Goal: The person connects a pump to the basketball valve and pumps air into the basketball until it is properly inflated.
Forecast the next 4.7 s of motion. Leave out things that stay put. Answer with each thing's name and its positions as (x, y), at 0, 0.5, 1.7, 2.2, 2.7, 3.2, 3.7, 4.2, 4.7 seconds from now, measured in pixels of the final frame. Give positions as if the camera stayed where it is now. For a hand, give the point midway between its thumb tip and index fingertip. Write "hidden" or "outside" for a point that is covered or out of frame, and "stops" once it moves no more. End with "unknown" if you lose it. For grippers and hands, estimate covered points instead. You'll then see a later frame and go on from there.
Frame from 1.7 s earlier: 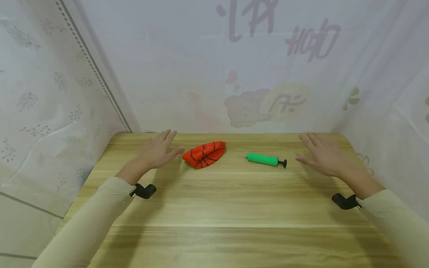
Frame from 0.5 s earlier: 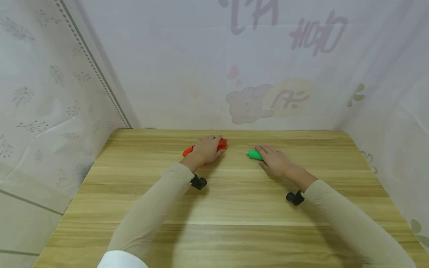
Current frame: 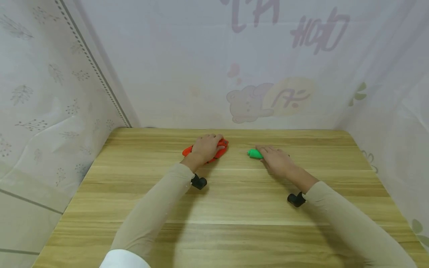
orange mini basketball: (206, 151) (206, 154) (210, 162) (210, 162) (211, 163) (211, 165) (211, 166) (213, 166) (214, 168)
green hand pump with black handle: (265, 156) (265, 158) (262, 164) (262, 163) (260, 164) (260, 164) (259, 165) (258, 166) (257, 167)
left hand: (218, 143) (217, 149) (221, 158) (221, 158) (224, 159) (225, 161) (226, 164) (228, 165) (229, 166)
right hand: (253, 153) (254, 155) (248, 161) (246, 162) (246, 164) (245, 165) (243, 165) (241, 167) (240, 168)

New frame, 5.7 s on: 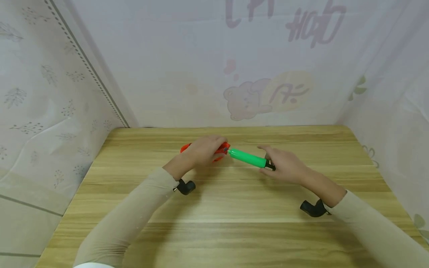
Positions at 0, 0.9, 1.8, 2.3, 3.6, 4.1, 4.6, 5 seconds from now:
green hand pump with black handle: (249, 159) (239, 166) (238, 168) (238, 168) (239, 167) (238, 166) stops
left hand: (219, 151) (216, 152) (233, 161) (245, 172) (241, 172) stops
right hand: (254, 159) (251, 188) (250, 189) (250, 189) (256, 194) (274, 209) (272, 200) (258, 186)

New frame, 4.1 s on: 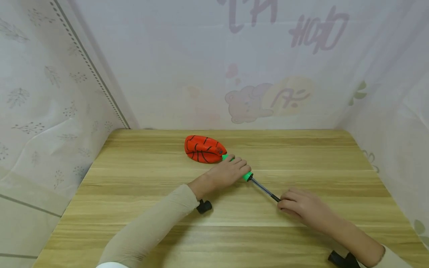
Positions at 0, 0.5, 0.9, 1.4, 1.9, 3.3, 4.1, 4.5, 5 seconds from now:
right hand: (274, 212) (273, 203) (259, 189) (253, 186) (274, 205) (248, 183) (274, 202) (269, 197) (254, 187)

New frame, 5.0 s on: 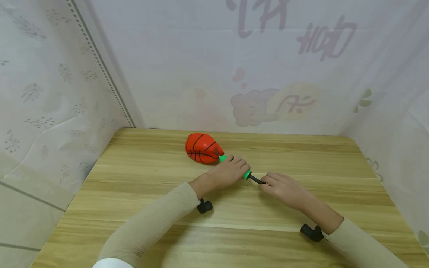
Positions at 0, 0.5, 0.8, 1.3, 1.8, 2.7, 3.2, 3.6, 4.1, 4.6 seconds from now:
right hand: (258, 189) (254, 186) (265, 194) (278, 205) (262, 192) (264, 195) (278, 204) (263, 193) (252, 184) (263, 192)

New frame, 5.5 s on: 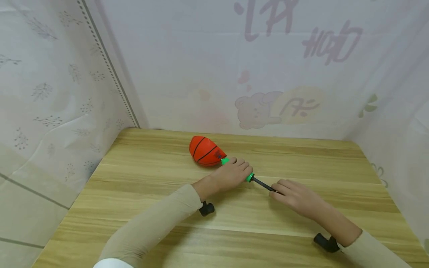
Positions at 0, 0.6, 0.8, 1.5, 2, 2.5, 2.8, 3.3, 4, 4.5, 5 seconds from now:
right hand: (269, 196) (256, 187) (259, 189) (282, 206) (263, 194) (255, 188) (264, 195) (280, 208) (256, 190) (258, 192) (279, 204)

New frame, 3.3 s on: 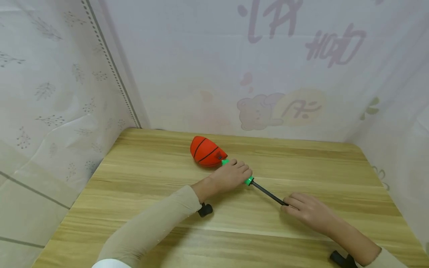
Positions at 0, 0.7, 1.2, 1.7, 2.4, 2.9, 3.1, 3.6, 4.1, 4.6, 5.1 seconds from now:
right hand: (282, 211) (258, 192) (260, 194) (281, 207) (259, 191) (259, 190) (269, 199) (276, 203) (256, 188) (265, 195) (278, 202)

